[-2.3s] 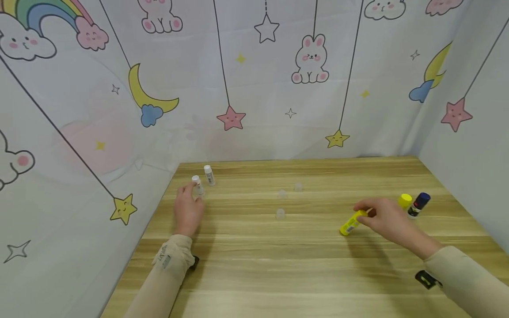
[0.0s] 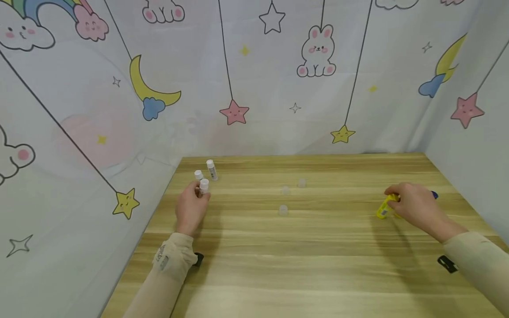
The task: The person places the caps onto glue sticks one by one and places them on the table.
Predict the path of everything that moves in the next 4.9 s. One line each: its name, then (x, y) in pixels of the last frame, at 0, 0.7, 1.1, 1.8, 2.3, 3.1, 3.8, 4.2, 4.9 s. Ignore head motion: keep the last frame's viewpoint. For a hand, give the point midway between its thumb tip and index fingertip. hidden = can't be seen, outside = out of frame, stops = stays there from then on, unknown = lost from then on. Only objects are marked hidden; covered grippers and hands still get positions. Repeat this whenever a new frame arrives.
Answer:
white glue stick: (204, 187) (208, 185) (209, 185) (210, 185) (209, 185) (216, 186) (223, 187) stops
left hand: (204, 189) (209, 185) (209, 185) (210, 185) (210, 185) (215, 187) (221, 188) stops
right hand: (378, 198) (379, 194) (378, 191) (347, 185) (330, 185) (307, 189) (291, 193) (285, 195) (273, 207)

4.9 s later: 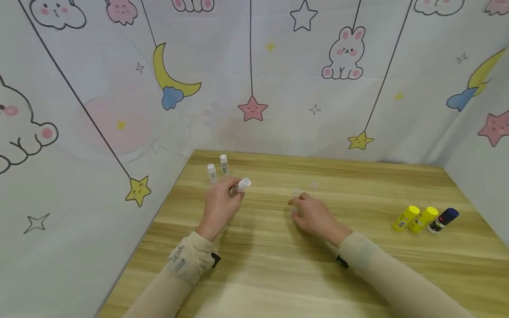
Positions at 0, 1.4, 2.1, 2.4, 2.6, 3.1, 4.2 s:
white glue stick: (241, 185) (247, 187) (258, 187) (264, 188) (269, 188) (281, 190) (293, 192)
clear plastic cap: (294, 210) (302, 203) (309, 194) (310, 191) (312, 190) (316, 187) (310, 188)
left hand: (240, 187) (246, 188) (255, 189) (261, 189) (266, 189) (278, 191) (289, 194)
right hand: (285, 208) (293, 203) (299, 194) (301, 191) (303, 190) (306, 186) (301, 188)

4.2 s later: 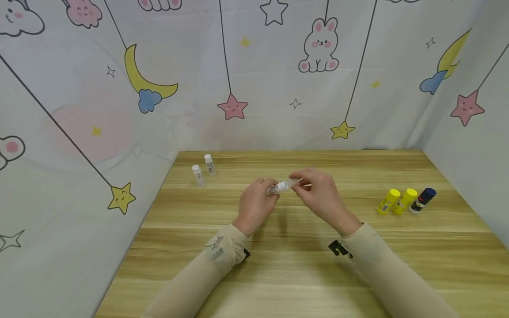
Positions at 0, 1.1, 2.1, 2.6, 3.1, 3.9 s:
white glue stick: (278, 187) (279, 189) (281, 191) (284, 191) (303, 198) (327, 206)
clear plastic cap: (293, 182) (291, 184) (289, 187) (293, 187) (312, 191) (336, 196)
left hand: (274, 189) (276, 191) (278, 193) (281, 191) (250, 169) (231, 156)
right hand: (285, 182) (282, 185) (280, 186) (287, 186) (303, 190) (325, 196)

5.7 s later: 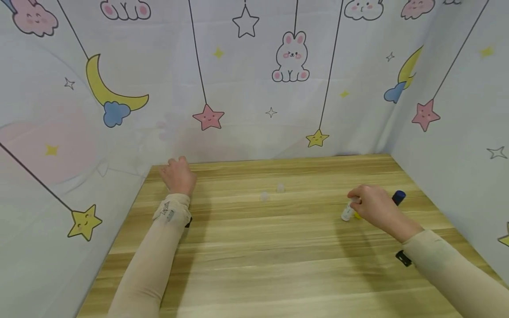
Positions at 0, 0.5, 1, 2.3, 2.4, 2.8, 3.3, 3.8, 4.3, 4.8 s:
white glue stick: hidden hidden (188, 170) (197, 169) (199, 171) (205, 182) (216, 192) (221, 198) (223, 202) (222, 206)
left hand: (184, 171) (185, 173) (183, 173) (196, 163) (197, 165) (205, 177) (217, 187) (221, 194) (221, 201) (223, 203)
right hand: (343, 201) (343, 200) (344, 196) (314, 186) (310, 188) (293, 190) (280, 189) (274, 187) stops

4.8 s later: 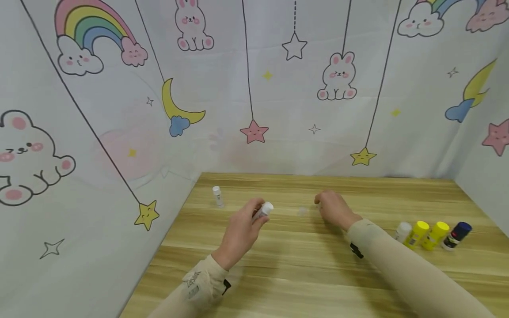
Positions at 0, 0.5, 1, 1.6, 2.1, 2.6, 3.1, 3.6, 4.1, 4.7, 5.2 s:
white glue stick: (263, 211) (265, 211) (268, 207) (273, 205) (281, 205) (286, 207) (292, 211) (294, 212) stops
clear plastic cap: (318, 206) (324, 203) (332, 201) (336, 200) (333, 201) (324, 205) (316, 207) (313, 207) (310, 209) (309, 211) (307, 212)
left hand: (263, 210) (267, 212) (269, 207) (274, 205) (282, 205) (287, 207) (291, 211) (294, 213) (295, 215) stops
right hand: (314, 203) (316, 202) (321, 200) (325, 199) (322, 200) (313, 204) (307, 206) (305, 207) (302, 208) (300, 210) (299, 211)

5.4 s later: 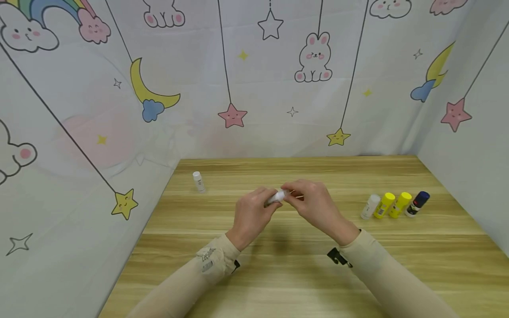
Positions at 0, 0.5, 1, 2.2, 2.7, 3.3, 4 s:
white glue stick: (277, 197) (276, 199) (277, 201) (311, 208) (327, 208) (343, 207) (351, 208)
clear plastic cap: (285, 193) (282, 196) (285, 195) (319, 200) (333, 198) (350, 197) (355, 196)
left hand: (276, 199) (275, 201) (277, 201) (220, 170) (202, 165) (194, 167) (196, 176)
right hand: (277, 193) (276, 195) (278, 196) (307, 198) (322, 197) (338, 195) (344, 195)

